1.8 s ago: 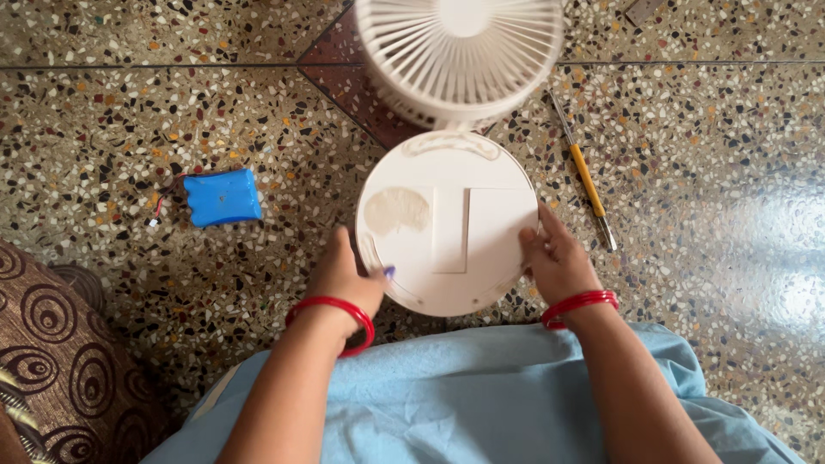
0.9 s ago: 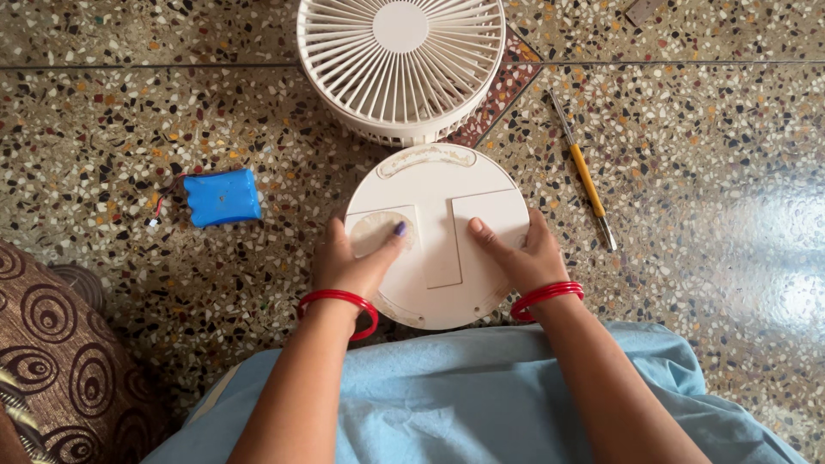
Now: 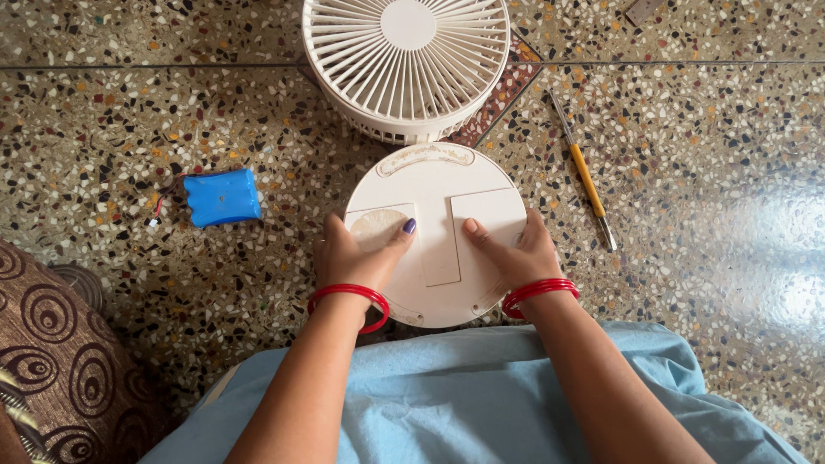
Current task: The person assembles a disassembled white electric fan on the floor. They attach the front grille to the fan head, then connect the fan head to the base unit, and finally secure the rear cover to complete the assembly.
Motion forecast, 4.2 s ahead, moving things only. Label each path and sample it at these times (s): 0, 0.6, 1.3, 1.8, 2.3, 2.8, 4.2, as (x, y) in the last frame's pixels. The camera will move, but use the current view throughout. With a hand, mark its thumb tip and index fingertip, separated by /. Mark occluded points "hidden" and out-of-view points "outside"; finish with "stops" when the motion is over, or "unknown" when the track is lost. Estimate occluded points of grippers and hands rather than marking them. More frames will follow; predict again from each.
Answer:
white notched base cover plate: (438, 260) (446, 259) (446, 260) (458, 263) (449, 264) stops
left hand: (414, 230)/(337, 216) (420, 269)/(335, 192) (388, 235)/(346, 199) (374, 224)/(364, 222) (373, 238)/(354, 228) (369, 235)/(344, 225) (371, 236)/(339, 215)
right hand: (466, 226)/(506, 213) (459, 234)/(497, 182) (516, 203)/(533, 176) (541, 195)/(548, 181) (516, 217)/(534, 193) (506, 220)/(529, 189) (498, 227)/(523, 193)

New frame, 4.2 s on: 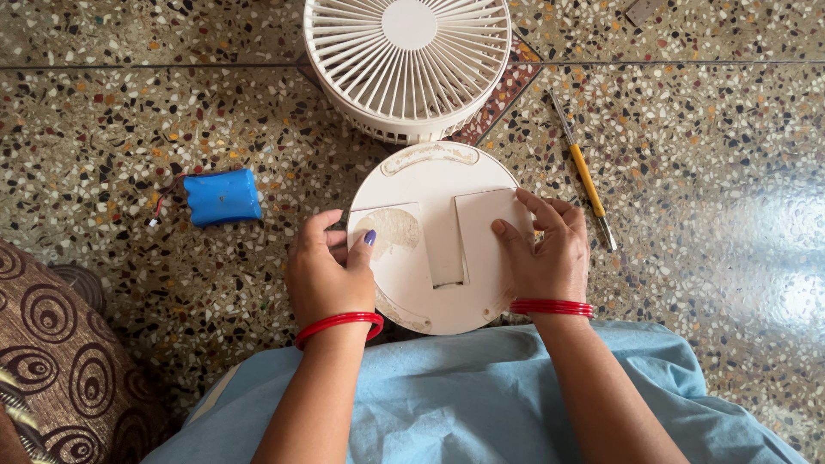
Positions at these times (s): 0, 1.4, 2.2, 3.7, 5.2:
white folding electric fan: (427, 150) (427, 144) (424, 142) (419, 130) (419, 130)
white notched base cover plate: (443, 262) (444, 259) (442, 255) (436, 242) (435, 241)
left hand: (369, 237)/(337, 216) (372, 202)/(329, 208) (376, 201)/(343, 232) (410, 265)/(344, 239) (430, 295)/(324, 232)
right hand: (496, 227)/(521, 193) (493, 220)/(520, 189) (501, 220)/(513, 214) (470, 252)/(494, 220) (444, 312)/(534, 220)

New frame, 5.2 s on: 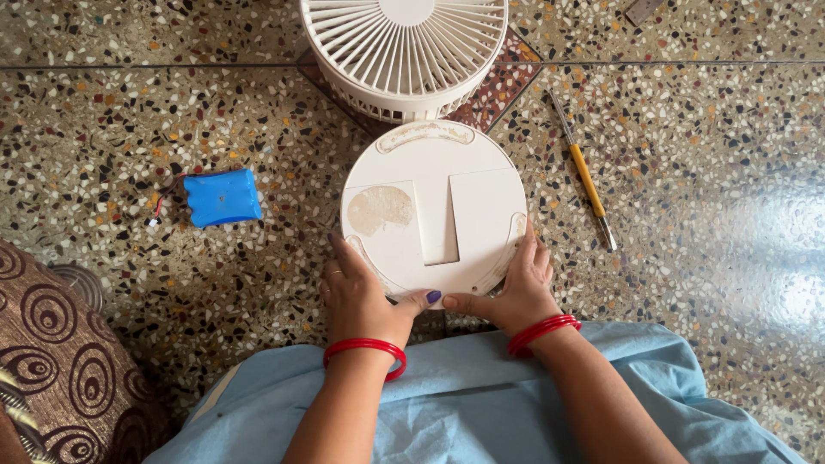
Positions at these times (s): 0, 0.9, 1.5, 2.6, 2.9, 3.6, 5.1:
white folding electric fan: (421, 129) (422, 127) (423, 128) (424, 131) (424, 131) (423, 130) (421, 148)
white notched base cover plate: (437, 240) (439, 238) (435, 240) (440, 243) (440, 241) (440, 240) (433, 262)
left hand: (432, 294)/(326, 231) (429, 279)/(339, 235) (393, 278)/(345, 241) (408, 282)/(346, 240) (405, 288)/(334, 229) (395, 235)/(359, 238) (414, 212)/(343, 216)
right hand: (446, 311)/(536, 220) (483, 255)/(523, 219) (497, 255)/(526, 213) (476, 268)/(532, 220) (476, 268)/(534, 216) (494, 230)/(508, 220) (462, 205)/(483, 201)

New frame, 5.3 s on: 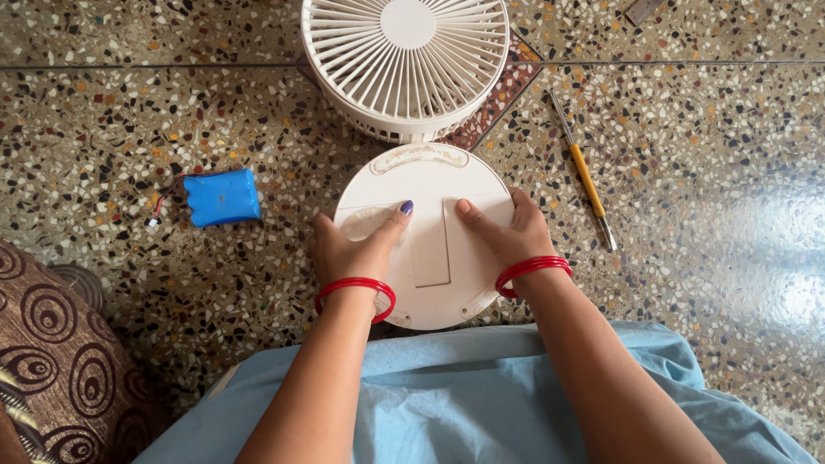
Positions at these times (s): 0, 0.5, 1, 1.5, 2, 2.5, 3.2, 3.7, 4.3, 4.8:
left hand: (409, 212)/(344, 217) (356, 192)/(362, 207) (357, 191)/(364, 210) (421, 272)/(353, 268) (420, 276)/(349, 274) (423, 269)/(351, 268) (403, 217)/(353, 231) (403, 215)/(356, 215) (387, 193)/(361, 205) (384, 220)/(368, 227)
right hand: (458, 206)/(483, 202) (510, 193)/(492, 208) (507, 190)/(493, 198) (464, 270)/(499, 239) (460, 270)/(507, 246) (464, 268)/(505, 244) (466, 213)/(486, 209) (468, 208)/(488, 199) (466, 191)/(489, 192) (482, 220)/(508, 206)

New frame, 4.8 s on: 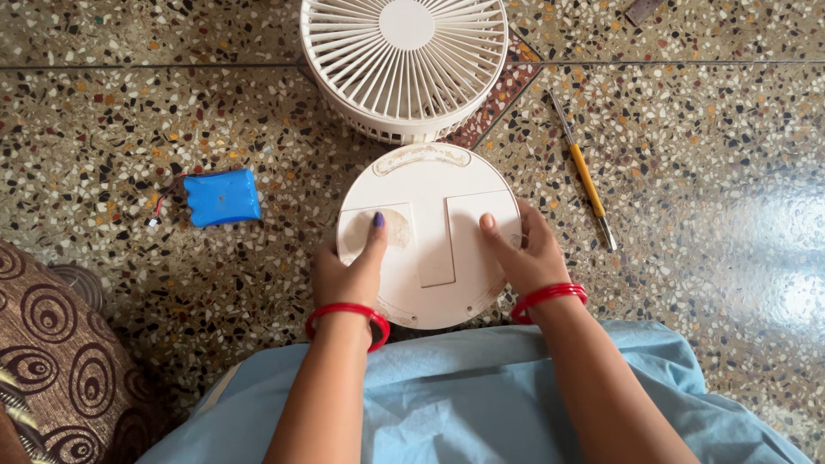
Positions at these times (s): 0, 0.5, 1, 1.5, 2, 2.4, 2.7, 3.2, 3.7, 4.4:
white folding electric fan: (419, 150) (406, 130) (416, 163) (451, 138) (451, 138) (451, 137) (450, 134) (450, 145) (456, 153) (449, 159)
white notched base cover plate: (433, 262) (413, 253) hidden hidden hidden hidden hidden hidden hidden hidden
left hand: (384, 221)/(367, 228) (382, 226)/(325, 204) (501, 277)/(445, 191) (464, 254)/(447, 211) (360, 213)/(388, 208) (371, 220)/(390, 227) (349, 225)/(361, 229) (315, 190)/(353, 207) (347, 196)/(356, 200) (346, 190)/(362, 195)
right hand: (482, 221)/(508, 206) (449, 241)/(487, 191) (562, 237)/(442, 214) (551, 208)/(504, 189) (548, 205)/(493, 189) (498, 218)/(479, 218) (486, 222)/(474, 211) (492, 233)/(480, 219) (556, 181)/(526, 207) (541, 183)/(536, 213)

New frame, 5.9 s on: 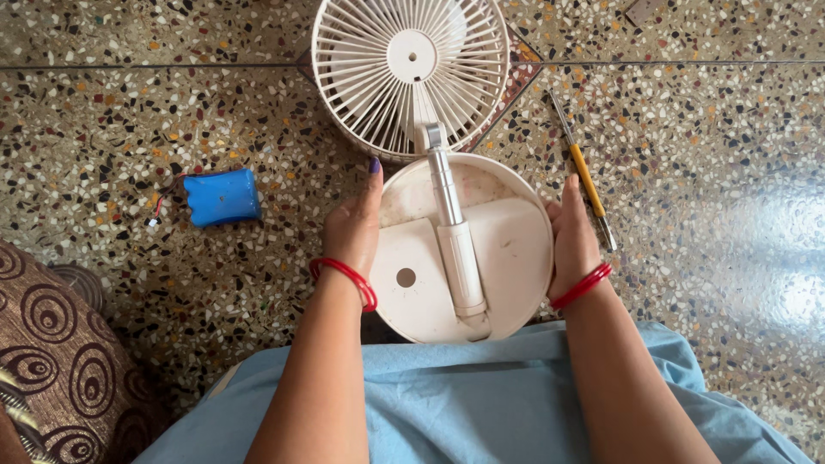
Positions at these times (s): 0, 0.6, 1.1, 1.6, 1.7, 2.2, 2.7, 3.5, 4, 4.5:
white folding electric fan: (438, 170) (434, 170) (434, 148) (434, 153) (436, 149) (411, 136) (429, 150) (438, 138) stops
white notched base cover plate: hidden hidden hidden hidden hidden hidden (439, 291) (446, 252) stops
left hand: (374, 168)/(379, 198) (371, 168)/(372, 230) (325, 234)/(345, 242) (326, 233)/(351, 239) (325, 228)/(344, 232) (307, 205)/(283, 174) (362, 258)/(305, 204) (409, 254)/(360, 182) (395, 280)/(326, 183) (387, 275)/(315, 192)
right hand: (572, 180)/(514, 197) (558, 193)/(522, 224) (550, 210)/(503, 207) (531, 215)/(503, 231) (533, 210)/(505, 229) (458, 306)/(498, 202) (490, 282)/(526, 221) (481, 254)/(523, 162) (478, 285)/(540, 175) (481, 278)/(533, 194)

